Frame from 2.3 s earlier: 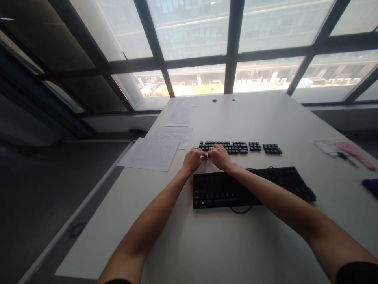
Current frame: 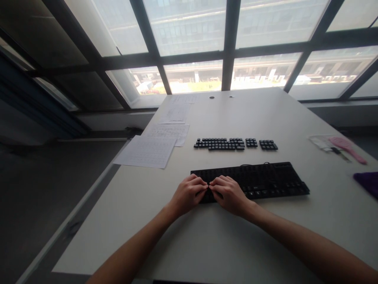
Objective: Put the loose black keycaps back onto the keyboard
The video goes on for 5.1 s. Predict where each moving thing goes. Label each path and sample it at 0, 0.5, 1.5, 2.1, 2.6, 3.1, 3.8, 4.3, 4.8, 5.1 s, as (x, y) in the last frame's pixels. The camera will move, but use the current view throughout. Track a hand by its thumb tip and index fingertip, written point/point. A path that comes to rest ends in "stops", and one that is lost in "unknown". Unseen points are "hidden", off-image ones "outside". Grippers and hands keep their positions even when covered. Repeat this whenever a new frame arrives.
small black keycap: (210, 149) (210, 149) (209, 151) (218, 184) (217, 186) (218, 186) hidden hidden hidden hidden
small black keycap: (213, 149) (213, 149) (212, 151) (221, 183) (220, 186) (220, 185) hidden hidden hidden hidden
left hand: (205, 190)/(209, 190) (205, 190)/(208, 190) (210, 153)/(211, 154) (216, 186)/(218, 185) (216, 187)/(219, 188) (216, 186)/(218, 187) (217, 188)/(220, 190) (217, 189)/(219, 191) (215, 151)/(217, 148) (216, 150)/(218, 150)
right hand: (212, 190)/(210, 192) (212, 191)/(210, 192) (213, 153)/(212, 156) (222, 185)/(221, 187) (221, 185)/(220, 190) (221, 186)/(221, 191) (221, 187)/(221, 192) (222, 188)/(222, 193) (225, 152)/(222, 151) (221, 150)/(221, 152)

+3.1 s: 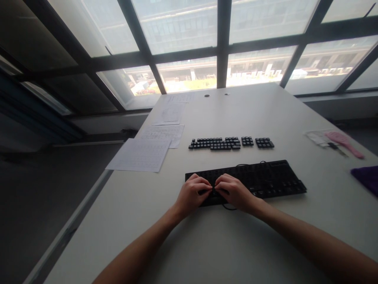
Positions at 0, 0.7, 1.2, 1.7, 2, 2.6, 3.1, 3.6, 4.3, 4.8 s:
small black keycap: (212, 148) (212, 148) (212, 148) (212, 149) (212, 149) (218, 171) (223, 187) (223, 188) hidden hidden
small black keycap: (216, 148) (216, 148) (216, 148) (216, 149) (216, 150) (222, 170) (227, 187) (226, 187) hidden hidden
left hand: (211, 190)/(214, 190) (212, 191)/(215, 193) (212, 192)/(214, 194) (210, 152)/(212, 149) (211, 150)/(213, 151) (217, 171)/(218, 171) (222, 188)/(223, 189) (222, 188)/(224, 190) (222, 191)/(225, 191) (217, 157)/(218, 153)
right hand: (216, 189)/(216, 194) (217, 190)/(217, 195) (217, 191)/(218, 196) (220, 153)/(217, 152) (216, 150)/(216, 153) (223, 169)/(222, 171) (227, 187)/(227, 191) (228, 187)/(226, 193) (228, 190)/(228, 193) (227, 158)/(223, 157)

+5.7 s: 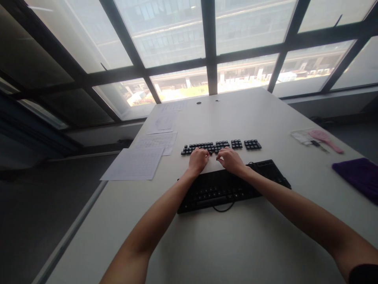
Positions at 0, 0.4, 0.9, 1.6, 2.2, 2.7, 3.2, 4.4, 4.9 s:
small black keycap: (209, 155) (213, 153) (213, 165) (222, 187) (224, 187) hidden hidden hidden hidden
small black keycap: (217, 159) (226, 163) (231, 176) (227, 186) (226, 186) hidden hidden hidden hidden
small black keycap: hidden hidden (218, 152) (218, 152) (218, 152) (218, 152) (218, 152) (226, 173) (230, 187)
small black keycap: hidden hidden (221, 151) (221, 151) (221, 151) (221, 151) (221, 151) (229, 172) (233, 187)
left hand: (209, 156)/(210, 156) (213, 154)/(212, 153) (213, 164)/(214, 164) (219, 188)/(225, 189) (222, 191)/(227, 188) (221, 196)/(226, 188) (213, 183)/(218, 175) (225, 175)/(226, 174) (229, 188)/(231, 189)
right hand: (218, 158)/(218, 161) (226, 163)/(226, 165) (230, 177)/(229, 178) (228, 186)/(226, 191) (227, 188)/(227, 193) (228, 189)/(227, 193) (227, 179)/(222, 177) (230, 174)/(229, 175) (234, 188)/(233, 192)

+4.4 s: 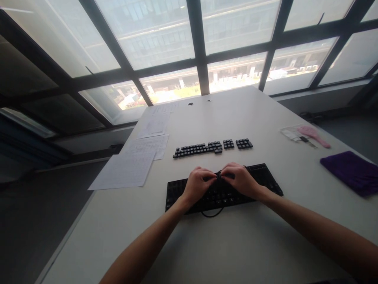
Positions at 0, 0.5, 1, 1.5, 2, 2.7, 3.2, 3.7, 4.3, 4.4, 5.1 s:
small black keycap: (216, 176) (221, 190) (222, 192) hidden hidden hidden hidden hidden hidden hidden hidden
small black keycap: (220, 174) (224, 189) (225, 191) hidden hidden hidden hidden hidden hidden hidden hidden
wide black keycap: (218, 151) (218, 151) (218, 151) (218, 151) (217, 156) (231, 188) (232, 187) (233, 188) hidden hidden hidden
left hand: (216, 178)/(217, 177) (220, 191)/(223, 192) (221, 194)/(223, 196) (220, 194)/(224, 192) (221, 196)/(225, 190) (223, 197)/(227, 185) (226, 200)/(231, 186) (226, 200)/(230, 187) (227, 201)/(231, 188) (228, 202)/(232, 188) (228, 171)/(230, 165)
right hand: (221, 176)/(220, 177) (225, 190)/(225, 195) (226, 194)/(227, 198) (222, 155)/(219, 154) (219, 156)/(220, 158) (234, 188)/(232, 192) (235, 188)/(234, 193) (240, 192)/(233, 192) (239, 192)/(234, 191) (238, 192)/(233, 191) (266, 158)/(260, 156)

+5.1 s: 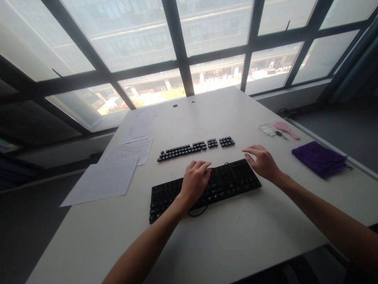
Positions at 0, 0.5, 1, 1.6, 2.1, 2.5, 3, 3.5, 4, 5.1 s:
small black keycap: hidden hidden (226, 147) (230, 150) (241, 176) (241, 176) (242, 178) hidden hidden hidden
small black keycap: hidden hidden (230, 147) (234, 150) (245, 174) (244, 174) (245, 176) hidden hidden hidden
small black keycap: hidden hidden hidden hidden hidden hidden hidden hidden (229, 144) (248, 175)
black keycap: hidden hidden hidden hidden (234, 142) (234, 142) (234, 142) (234, 142) (235, 142) (256, 160)
left hand: (211, 170)/(213, 164) (223, 146)/(223, 147) (226, 149)/(228, 150) (230, 151)/(231, 151) (239, 178)/(243, 177) (239, 177)/(242, 181) (243, 179)/(242, 181) (241, 180)/(243, 179) (230, 146)/(231, 145) (250, 175)/(251, 176)
right hand: (245, 154)/(240, 153) (227, 146)/(226, 148) (231, 147)/(228, 150) (236, 149)/(234, 151) (247, 175)/(246, 177) (247, 176)/(245, 179) (248, 178)/(246, 182) (247, 173)/(247, 178) (235, 143)/(231, 143) (255, 164)/(254, 163)

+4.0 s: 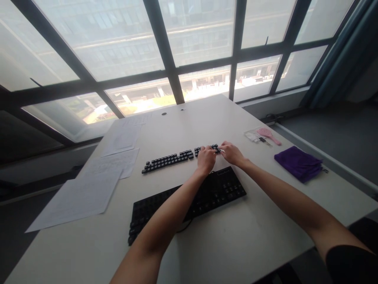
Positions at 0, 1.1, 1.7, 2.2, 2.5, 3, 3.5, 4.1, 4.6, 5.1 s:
small black keycap: (215, 152) (233, 183) (233, 183) (233, 183) (233, 182) (232, 180) (232, 179) (232, 180) (232, 181) (233, 184)
black keycap: (221, 150) (238, 169) (237, 178) stops
left hand: (216, 154)/(217, 153) (234, 184)/(236, 184) (235, 184)/(237, 185) (234, 182)/(236, 184) (234, 183)/(236, 184) (233, 180)/(235, 181) (233, 180)/(234, 181) (233, 180)/(234, 181) (233, 182)/(235, 183) (235, 184)/(236, 186)
right hand: (221, 151)/(218, 151) (239, 173)/(238, 171) (239, 181)/(236, 180) (241, 180)/(239, 178) (240, 180)/(238, 178) (239, 181)/(233, 183) (240, 180)/(238, 181) (240, 181)/(236, 179) (241, 181)/(233, 182) (240, 181)/(233, 182)

